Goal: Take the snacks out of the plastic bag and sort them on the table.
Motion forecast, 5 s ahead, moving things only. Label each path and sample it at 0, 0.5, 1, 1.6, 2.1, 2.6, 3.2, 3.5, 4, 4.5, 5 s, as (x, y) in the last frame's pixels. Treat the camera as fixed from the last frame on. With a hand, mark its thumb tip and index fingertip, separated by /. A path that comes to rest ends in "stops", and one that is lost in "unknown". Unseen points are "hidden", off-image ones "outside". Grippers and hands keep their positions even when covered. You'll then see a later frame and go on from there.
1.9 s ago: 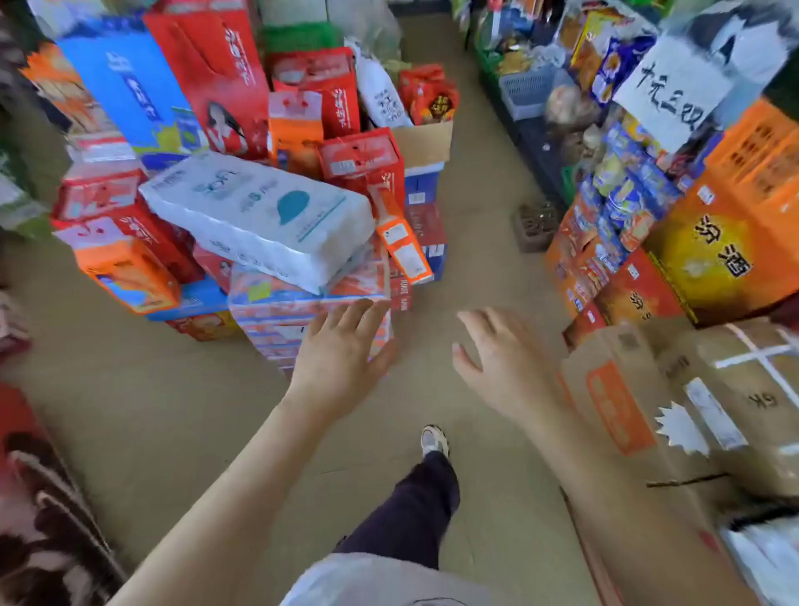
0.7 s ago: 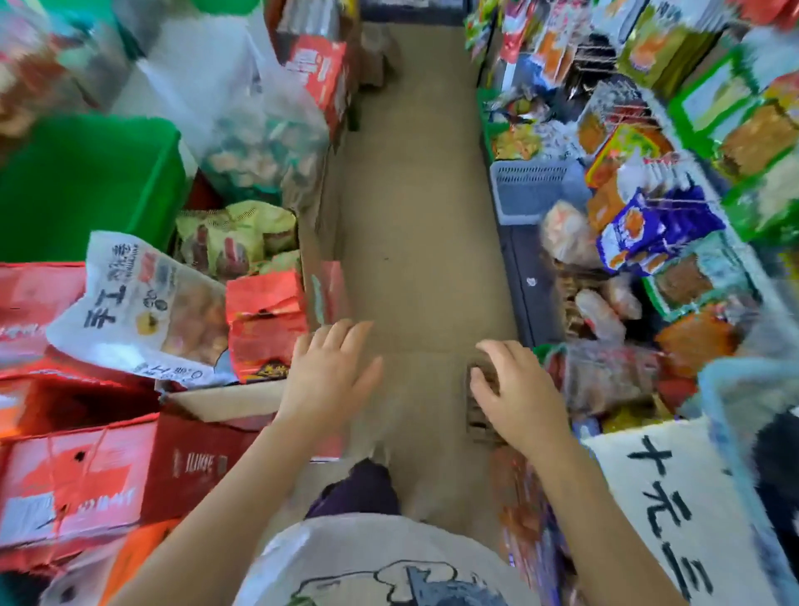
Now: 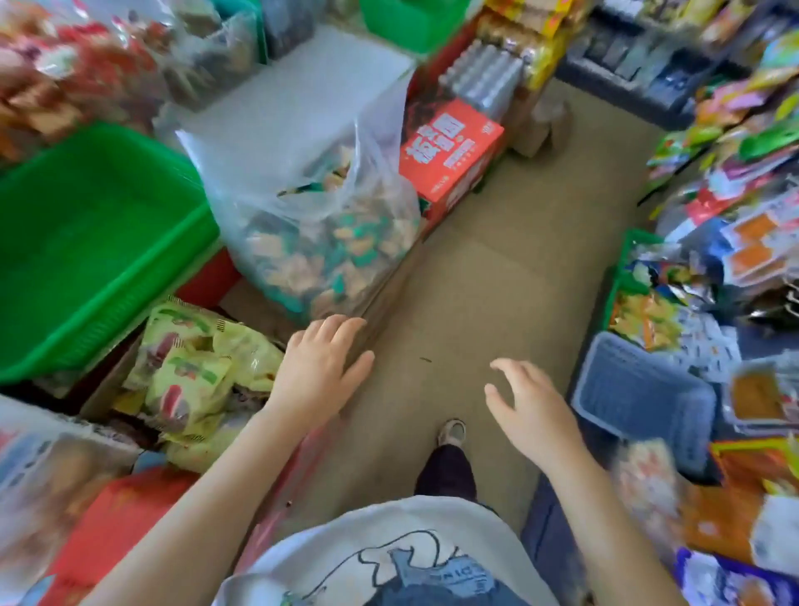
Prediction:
translucent plastic bag of snacks: (318, 225) (318, 225) (330, 208) (343, 219) (337, 214) (352, 231) (345, 208) (344, 231) (340, 234) (336, 243) (338, 251)
brown snack packet: hidden hidden hidden (360, 155) (351, 166) (271, 123) (213, 123) stops
brown snack packet: hidden hidden hidden hidden hidden (350, 198) (350, 198) (350, 198) (350, 201) (281, 97) (240, 135)
left hand: (369, 354)/(358, 329) (385, 189)/(358, 185) (357, 165)/(333, 182) (360, 200)/(361, 225) (338, 187)/(336, 204) (302, 179)/(273, 182) (300, 155)/(285, 152) (299, 208)/(263, 214) (313, 202)/(295, 207) (291, 183)/(267, 187) (300, 179)/(265, 195)
right hand: (490, 382)/(491, 363) (452, 181)/(443, 170) (358, 118)/(348, 118) (363, 173)/(366, 164) (361, 195)/(353, 185) (263, 140)/(277, 140) (349, 155)/(347, 160) (333, 162)/(312, 153) (350, 208)/(328, 198) (280, 96)/(289, 101) (274, 135)/(270, 135)

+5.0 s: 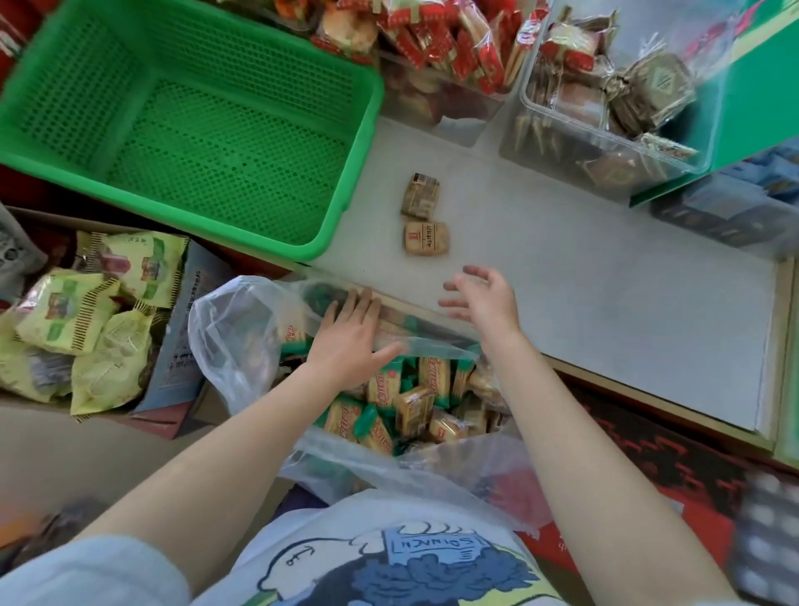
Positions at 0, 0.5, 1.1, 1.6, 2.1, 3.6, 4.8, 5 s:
translucent plastic bag of snacks: (362, 394) (374, 400) (360, 399) (373, 401) (364, 403) (367, 404) stops
brown snack packet: (413, 410) (411, 416) (461, 294) (445, 205) stops
brown snack packet: (447, 427) (447, 427) (447, 427) (447, 427) (442, 427) (406, 237) stops
left hand: (401, 337)/(375, 292) (402, 354)/(373, 296) (395, 340)/(373, 294) (398, 347)/(373, 295) (417, 371)/(412, 315) (416, 355)/(404, 307) (470, 378)/(473, 325) (474, 376)/(473, 327)
right hand: (458, 280)/(464, 271) (407, 421)/(415, 382) (470, 288)/(474, 299) (435, 341)/(436, 338) (436, 433)/(453, 423) (464, 321)/(461, 313) (527, 376)/(532, 353) (492, 397)/(500, 366)

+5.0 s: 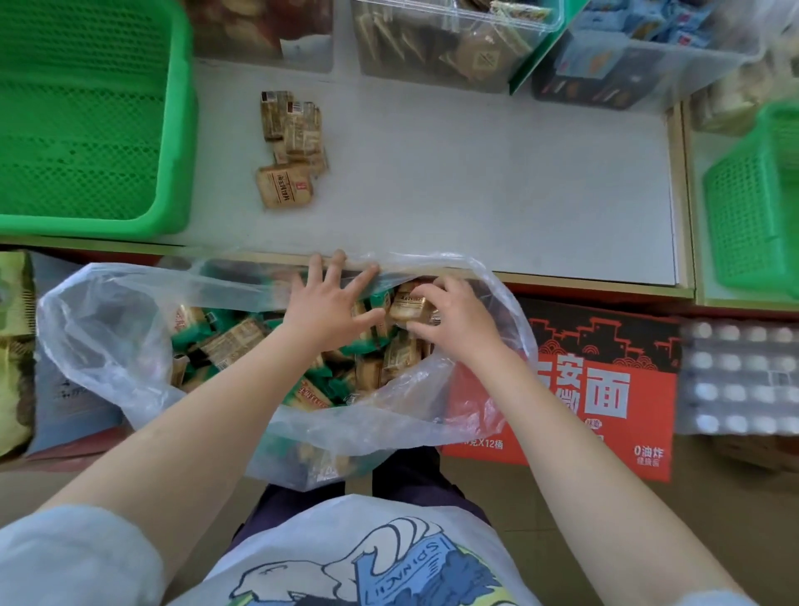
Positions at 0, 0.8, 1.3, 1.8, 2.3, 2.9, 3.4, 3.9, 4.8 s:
brown snack packet: (411, 305) (437, 229) (268, 180) stops
brown snack packet: hidden (425, 315) (425, 315) (425, 317) (417, 312) (329, 183) (255, 150) stops
left hand: (386, 308)/(375, 259) (366, 280)/(364, 260) (367, 285)/(362, 260) (375, 293)/(364, 260) (370, 282)/(364, 259) (320, 288)/(312, 259) (323, 290)/(311, 259) (356, 315)/(349, 275) (346, 297)/(335, 255)
right hand: (410, 323)/(413, 291) (450, 232)/(452, 237) (391, 213)/(392, 203) (407, 334)/(429, 297) (427, 299)/(427, 299) (340, 189)/(371, 188) (324, 200)/(332, 196) (389, 338)/(423, 317) (414, 212)/(430, 211)

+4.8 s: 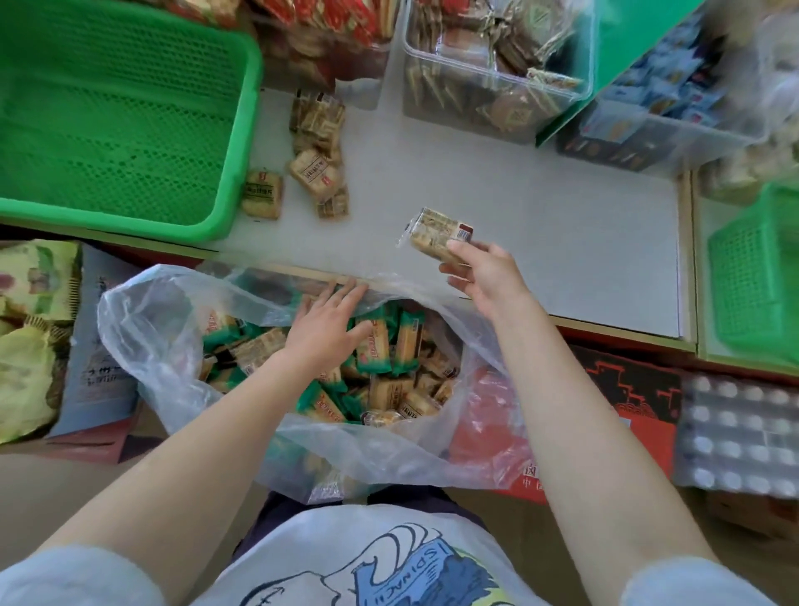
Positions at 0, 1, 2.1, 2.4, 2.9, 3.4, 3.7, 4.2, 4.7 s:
brown snack packet: (438, 235) (323, 243) stops
brown snack packet: hidden (412, 345) (382, 360) (353, 361) (361, 220) (351, 203) stops
brown snack packet: hidden (412, 415) (412, 415) (412, 415) (412, 415) (412, 415) (411, 414) (409, 404) (398, 249)
left hand: (371, 317)/(364, 277) (378, 323)/(365, 277) (369, 351)/(353, 335) (358, 340)/(357, 312) (331, 297)/(313, 261) (329, 304)/(308, 266) (359, 392)/(349, 351) (352, 390)/(346, 347) (343, 376)/(341, 330)
right hand: (445, 246)/(459, 246) (407, 332)/(403, 339) (390, 377)/(398, 345) (371, 361)/(369, 362) (369, 220)/(376, 229) (406, 346)/(400, 341) (429, 403)/(431, 403) (413, 396)/(424, 379) (399, 256)/(407, 261)

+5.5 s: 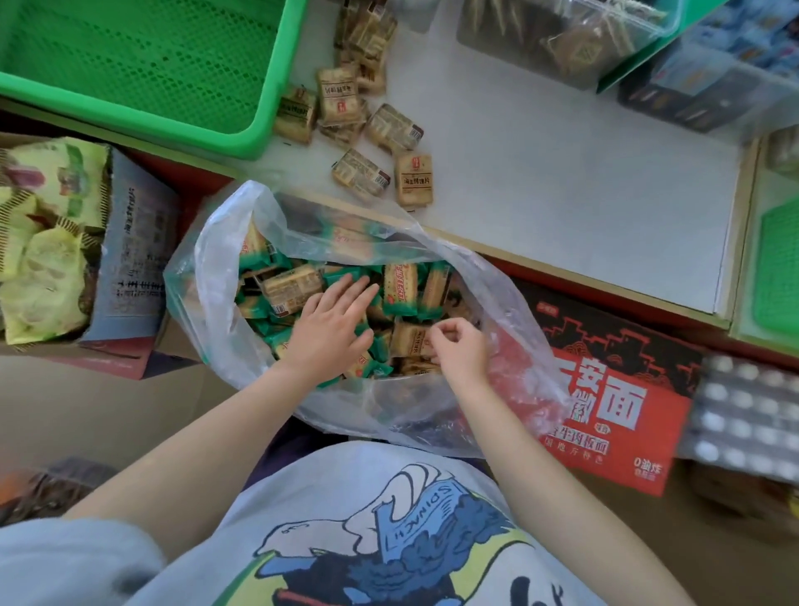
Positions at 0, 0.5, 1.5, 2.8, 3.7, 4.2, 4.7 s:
translucent plastic bag of snacks: (362, 325) (362, 325) (362, 325) (362, 325) (366, 320) (392, 328) (373, 326)
brown snack packet: (412, 340) (397, 340) (385, 140) stops
green-edged cracker packet: hidden hidden (353, 354) (359, 323) (624, 268) (638, 228) (638, 228)
left hand: (371, 324)/(372, 281) (372, 327)/(373, 288) (350, 307)/(344, 270) (355, 330)/(340, 323) (526, 289)/(515, 253) (501, 287)/(485, 262) (333, 346)/(328, 309)
right hand: (430, 329)/(429, 330) (392, 326)/(422, 335) (401, 177)/(404, 167) (354, 340)/(356, 323) (637, 281)/(622, 285) (564, 275)/(555, 273) (357, 321)/(366, 313)

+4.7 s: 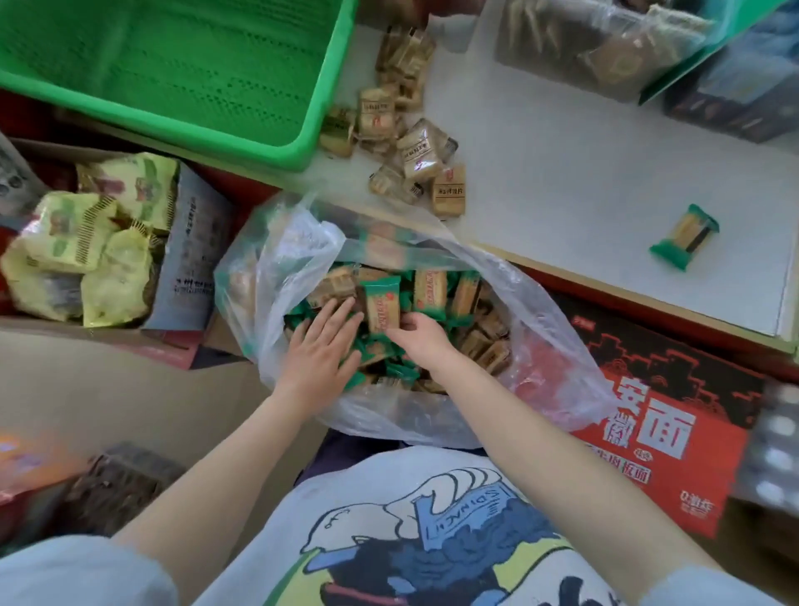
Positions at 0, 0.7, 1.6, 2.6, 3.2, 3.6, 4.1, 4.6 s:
translucent plastic bag of snacks: (399, 331) (376, 328) (402, 329) (402, 329) (393, 320) (405, 319) stops
green-edged cracker packet: (382, 307) (599, 271) (702, 230) stops
green-edged cracker packet: hidden (341, 343) (341, 343) (416, 300) (724, 225) (731, 260) stops
green-edged cracker packet: (429, 291) (429, 291) (429, 291) (429, 291) (429, 291) (429, 291) (429, 291) (425, 332)
left hand: (359, 346)/(357, 312) (508, 308)/(502, 263) (493, 312)/(489, 278) (417, 297)/(407, 298) (579, 304)/(563, 259) (542, 286)/(537, 253) (384, 332)/(368, 296) (395, 333)/(379, 305)
right hand: (385, 325)/(394, 319) (624, 282)/(612, 285) (601, 263)/(596, 257) (439, 319)/(431, 323) (692, 273)/(684, 275) (564, 340)/(553, 345) (435, 324)/(451, 304) (423, 347)/(431, 341)

